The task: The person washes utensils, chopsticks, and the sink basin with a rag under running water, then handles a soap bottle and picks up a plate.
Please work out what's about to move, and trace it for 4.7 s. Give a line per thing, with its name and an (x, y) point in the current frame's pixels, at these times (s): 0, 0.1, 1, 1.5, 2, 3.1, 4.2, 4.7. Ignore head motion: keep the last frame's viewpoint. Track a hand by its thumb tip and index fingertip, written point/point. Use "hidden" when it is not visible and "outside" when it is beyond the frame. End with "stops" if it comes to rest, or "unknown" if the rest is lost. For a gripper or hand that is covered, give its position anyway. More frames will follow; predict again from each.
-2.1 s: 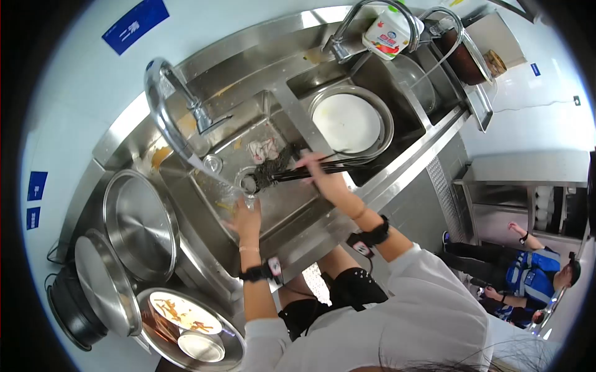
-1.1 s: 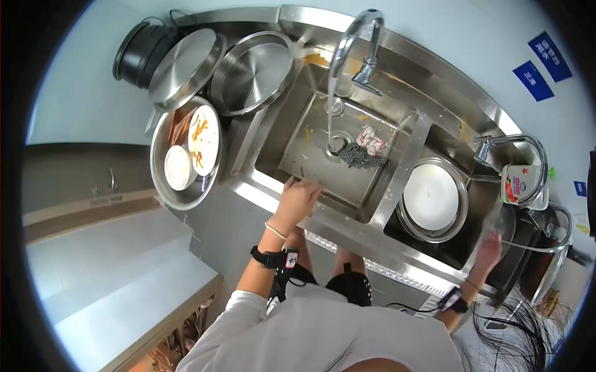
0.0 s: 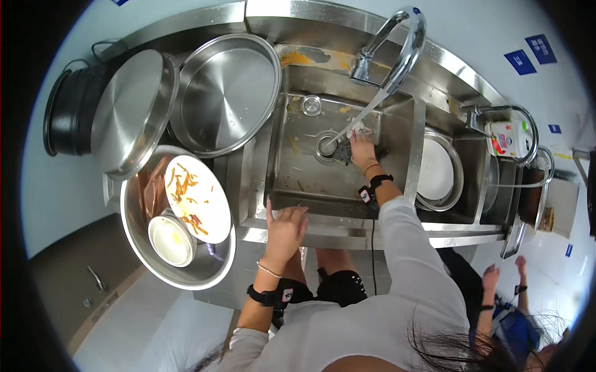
steel wool scrubber: (346, 151) (349, 149) (344, 143) (347, 168) (346, 179) (338, 191) (345, 194) (346, 195)
left hand: (306, 221)/(306, 210) (309, 218)/(309, 207) (323, 212)/(322, 207) (317, 213)/(309, 203) (323, 217)/(314, 202) (316, 227)/(310, 211) (310, 228)/(300, 218) (310, 227)/(300, 217)
right hand: (354, 148)/(354, 139) (356, 148)/(360, 136) (346, 127)/(346, 114) (347, 159)/(352, 151) (346, 182)/(353, 170) (342, 197)/(348, 186) (347, 202)/(354, 191) (350, 200)/(356, 189)

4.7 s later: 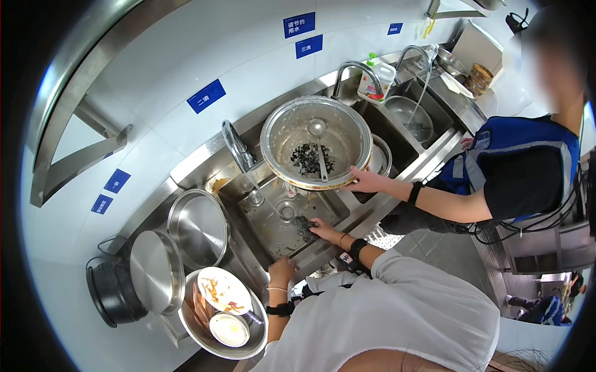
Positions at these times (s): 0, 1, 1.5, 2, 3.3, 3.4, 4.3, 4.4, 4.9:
steel wool scrubber: (304, 228) (306, 227) (305, 228) (305, 229) (285, 233) (285, 233) (322, 221) stops
left hand: (295, 261)/(287, 261) (295, 263)/(288, 261) (296, 266)/(288, 263) (293, 266)/(286, 263) (291, 236)/(281, 227) (293, 235)/(282, 228) (326, 220)/(316, 221) (325, 221)/(315, 223) (329, 220)/(320, 222)
right hand: (309, 228)/(309, 220) (309, 227)/(310, 219) (308, 228)/(310, 221) (307, 226)/(307, 222) (352, 207)/(339, 198) (344, 214)/(334, 205) (371, 196)/(368, 198) (371, 196)/(368, 199) (400, 158)/(406, 160)

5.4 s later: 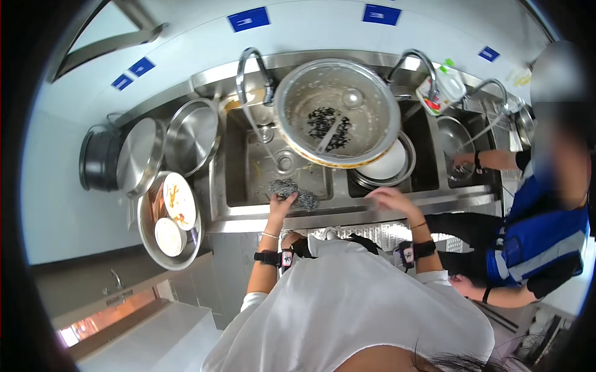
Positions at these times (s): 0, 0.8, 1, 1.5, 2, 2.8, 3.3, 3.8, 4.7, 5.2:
steel wool scrubber: (292, 193) (272, 188) (268, 177) (247, 181) (212, 137) (181, 139) stops
left hand: (295, 194)/(288, 190) (237, 201)/(241, 194) (226, 211)/(227, 206) (177, 228)/(184, 228) (182, 246)/(184, 243) (187, 226)/(187, 226) (197, 218)/(194, 217) (215, 209)/(211, 204) (239, 194)/(235, 189) (244, 195)/(238, 189)
right hand: (375, 196)/(369, 196) (256, 198)/(265, 188) (244, 186)/(253, 180) (220, 183)/(227, 184) (179, 157)/(186, 155) (384, 141)/(378, 138) (359, 208)/(360, 212) (331, 250)/(351, 234) (359, 266)/(371, 247) (362, 257)/(373, 244)

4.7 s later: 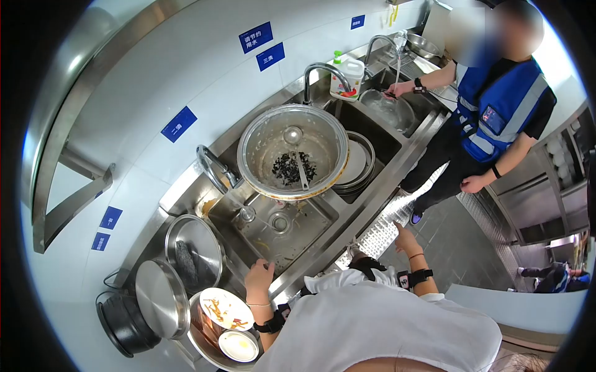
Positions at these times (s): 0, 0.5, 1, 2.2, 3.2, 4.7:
white and pink rag: (284, 199) (284, 199) (284, 199) (284, 199) (276, 184) (271, 218)
left hand: (272, 264)/(265, 264) (277, 262)/(267, 262) (277, 262)/(269, 263) (287, 282)/(278, 282) (274, 280)/(270, 275) (276, 278)/(272, 272)
right hand: (398, 242)/(394, 222) (394, 234)/(393, 220) (390, 235)/(391, 229) (281, 232)/(280, 224) (272, 190)/(277, 181) (273, 216)/(266, 211)

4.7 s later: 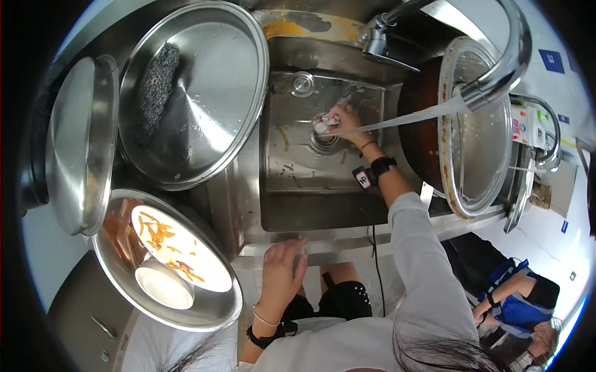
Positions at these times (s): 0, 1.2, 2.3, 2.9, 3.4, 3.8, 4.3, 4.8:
white and pink rag: (329, 121) (343, 130) (348, 178) (339, 167) (295, 158) (264, 177) (320, 139) (333, 186)
left hand: (304, 257)/(303, 242) (298, 255)/(297, 240) (295, 254)/(295, 240) (302, 253)/(301, 239) (300, 249)/(297, 235) stops
right hand: (334, 122)/(334, 110) (351, 133)/(358, 127) (340, 185)/(341, 173) (340, 179)/(342, 165) (314, 144)/(311, 145) (282, 166)/(281, 165) (346, 147)/(347, 145) (335, 194)/(334, 185)

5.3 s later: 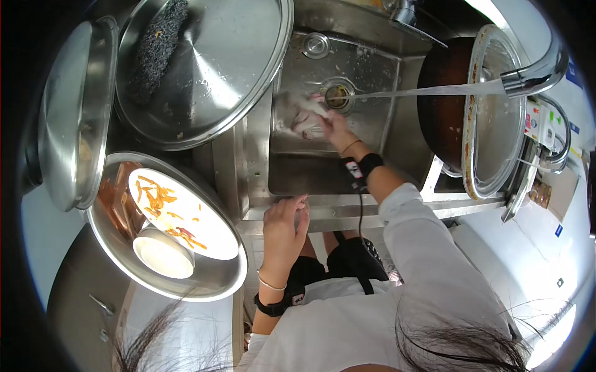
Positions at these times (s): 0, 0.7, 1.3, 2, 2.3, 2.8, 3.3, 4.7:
white and pink rag: (305, 114) (319, 86) (311, 60) (311, 60) (311, 60) (311, 60) (311, 60) (317, 34)
round metal drain cover: (316, 45) (316, 45) (309, 43) (304, 56) (302, 58) (308, 91) (220, 164) (224, 164)
right hand: (324, 113)/(324, 110) (303, 76)/(316, 73) (311, 44)/(328, 35) (302, 60)/(320, 48) (294, 62)/(309, 50) (301, 96)/(319, 98) (237, 159)/(259, 133) (317, 47)/(315, 39)

